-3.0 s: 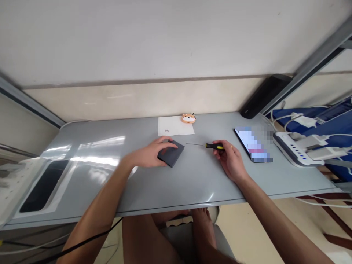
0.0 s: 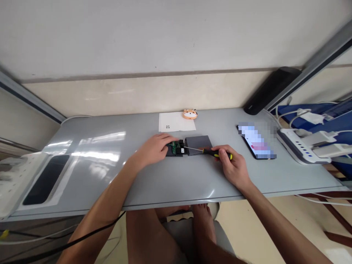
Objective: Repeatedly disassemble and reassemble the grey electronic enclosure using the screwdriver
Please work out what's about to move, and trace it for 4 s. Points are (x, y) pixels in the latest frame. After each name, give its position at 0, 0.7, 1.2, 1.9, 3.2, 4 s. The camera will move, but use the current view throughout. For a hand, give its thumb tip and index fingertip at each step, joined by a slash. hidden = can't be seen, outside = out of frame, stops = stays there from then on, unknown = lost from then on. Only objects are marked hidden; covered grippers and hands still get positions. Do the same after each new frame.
black and yellow screwdriver: (210, 153) (203, 160) (199, 161) (197, 159) (213, 148) (213, 152)
left hand: (163, 146)/(179, 142) (162, 137)/(171, 139) (162, 138)/(170, 140) (175, 146)/(174, 142) (183, 121)/(182, 123) (175, 150)/(177, 135)
right hand: (217, 148)/(210, 152) (209, 160)/(202, 160) (205, 163)/(198, 161) (203, 162)/(196, 159) (227, 143)/(211, 147) (225, 148)/(214, 152)

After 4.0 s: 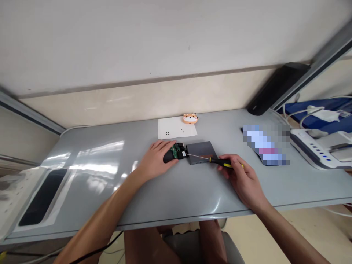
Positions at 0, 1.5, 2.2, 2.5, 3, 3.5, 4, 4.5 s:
black and yellow screwdriver: (217, 161) (240, 166) (240, 157) (229, 155) (227, 158) (226, 158) stops
green circuit board: (178, 151) (183, 175) stops
left hand: (176, 158)/(178, 142) (174, 156)/(178, 152) (158, 144)/(162, 144) (172, 153)/(176, 146) (185, 170)/(193, 157) (179, 164)/(183, 159) (172, 155)/(178, 157) (151, 141)/(152, 145)
right hand: (230, 156)/(218, 160) (256, 159)/(244, 164) (259, 154)/(247, 157) (250, 153)/(233, 154) (247, 154)/(232, 156) (243, 153)/(230, 156) (240, 155)/(228, 158) (240, 155)/(229, 157)

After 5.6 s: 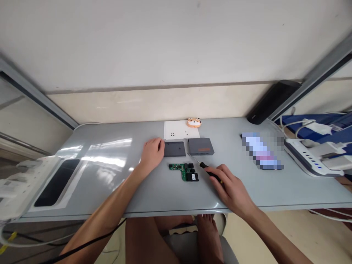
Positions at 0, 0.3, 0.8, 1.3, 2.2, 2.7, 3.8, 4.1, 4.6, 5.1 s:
black and yellow screwdriver: (207, 169) (207, 170) (216, 169) (231, 165) (239, 165) (239, 162) (251, 162) stops
left hand: (161, 142)/(162, 149) (161, 141)/(161, 149) (159, 142)/(163, 145) (158, 142)/(162, 143) (156, 143)/(161, 142) (155, 142)/(160, 140) (156, 143)/(161, 143) (160, 142)/(164, 143) stops
right hand: (212, 176)/(205, 171) (210, 182)/(204, 177) (216, 178)/(210, 173) (235, 170)/(230, 168) (243, 168)/(237, 165) (246, 166)/(237, 164) (269, 162)/(259, 164) (268, 164)/(258, 163) (263, 162)/(251, 162) (266, 161)/(253, 162)

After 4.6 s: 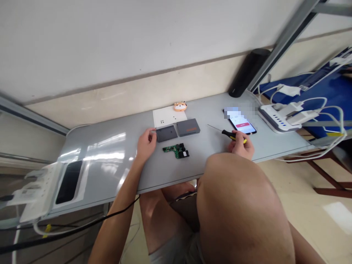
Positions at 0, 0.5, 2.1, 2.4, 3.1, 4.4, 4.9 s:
black and yellow screwdriver: (227, 133) (227, 134) (226, 135) (225, 135) (183, 124) (179, 131) (181, 131)
green circuit board: (177, 150) (177, 150) (177, 150) (177, 150) (177, 150) (166, 132) (168, 132)
right hand: (237, 131)/(230, 133) (238, 130)/(230, 133) (235, 133)/(231, 135) (233, 131)/(229, 134) (180, 133)/(179, 127) (172, 137)/(170, 133) (172, 137)/(171, 133)

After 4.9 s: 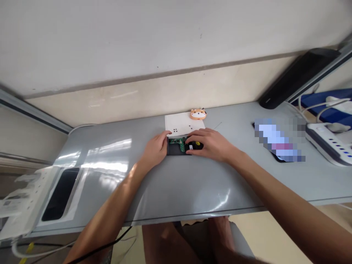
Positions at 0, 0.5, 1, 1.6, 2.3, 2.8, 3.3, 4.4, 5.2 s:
black and yellow screwdriver: (199, 143) (196, 144) (196, 146) (220, 134) (208, 129) (205, 129) (209, 130) (211, 135) (212, 138)
left hand: (165, 138)/(171, 134) (164, 139)/(171, 133) (164, 140)/(170, 134) (183, 152)/(185, 141) (182, 153)/(184, 141) (181, 154)/(180, 150) (181, 156)/(177, 153) (177, 143)/(179, 146) (181, 146)/(183, 149)
right hand: (186, 149)/(185, 144) (186, 149)/(185, 144) (186, 150)/(184, 144) (239, 128)/(218, 120) (212, 122)/(208, 129) (217, 118)/(206, 128) (222, 114)/(212, 128) (229, 119)/(216, 133) (219, 128)/(218, 130)

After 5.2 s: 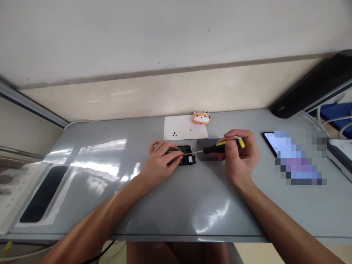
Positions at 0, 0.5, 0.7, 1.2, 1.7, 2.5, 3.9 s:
black and yellow screwdriver: (215, 148) (214, 144) (213, 145) (210, 146) (211, 144) (211, 144) (192, 131)
left hand: (179, 153)/(181, 156) (185, 162)/(184, 144) (185, 162)/(185, 146) (185, 161)/(186, 147) (185, 162)/(186, 148) (185, 162)/(186, 150) (186, 163)/(185, 156)
right hand: (224, 138)/(222, 140) (217, 139)/(218, 138) (211, 142)/(214, 140) (209, 143)/(211, 141) (210, 141)/(212, 140) (210, 140)/(214, 139) (186, 127)/(182, 128)

